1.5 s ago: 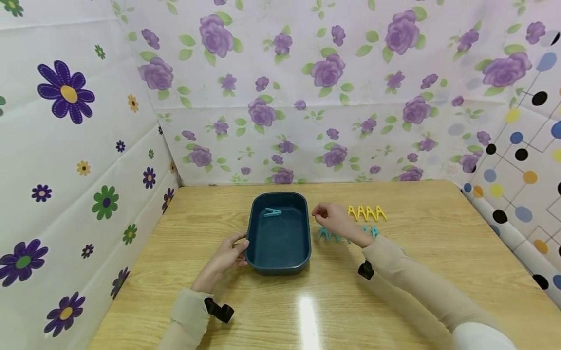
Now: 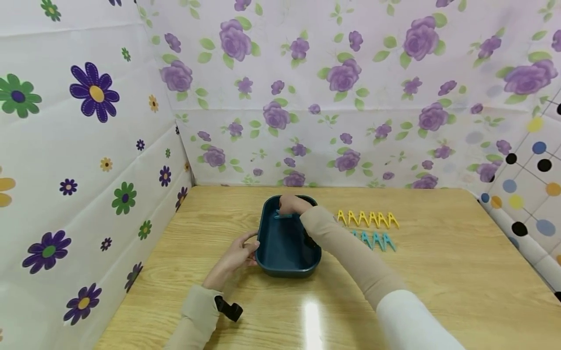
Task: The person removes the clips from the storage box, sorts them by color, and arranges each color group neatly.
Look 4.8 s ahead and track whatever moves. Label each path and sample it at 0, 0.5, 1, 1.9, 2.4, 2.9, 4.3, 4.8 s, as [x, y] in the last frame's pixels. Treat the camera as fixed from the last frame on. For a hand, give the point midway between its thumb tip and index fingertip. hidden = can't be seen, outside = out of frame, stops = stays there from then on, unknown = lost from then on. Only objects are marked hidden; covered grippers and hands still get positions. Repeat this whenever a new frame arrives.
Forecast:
light blue plastic clothespin: [282, 215] [280, 212] [277, 209] [316, 213] [349, 218] [372, 226] [384, 236] [388, 236]
right hand: [280, 211] [274, 215] [274, 207] [317, 215] [349, 222] [370, 229] [381, 240] [387, 241]

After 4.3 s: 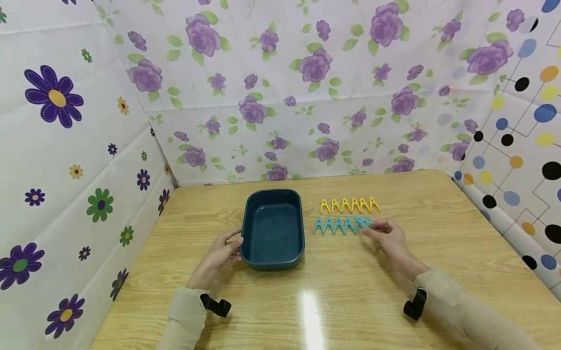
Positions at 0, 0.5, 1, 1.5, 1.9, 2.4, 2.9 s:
light blue plastic clothespin: [364, 222] [368, 221] [376, 218] [381, 218] [386, 222] stops
right hand: [362, 225] [367, 226] [375, 223] [377, 222] [381, 224] [379, 227] [384, 228]

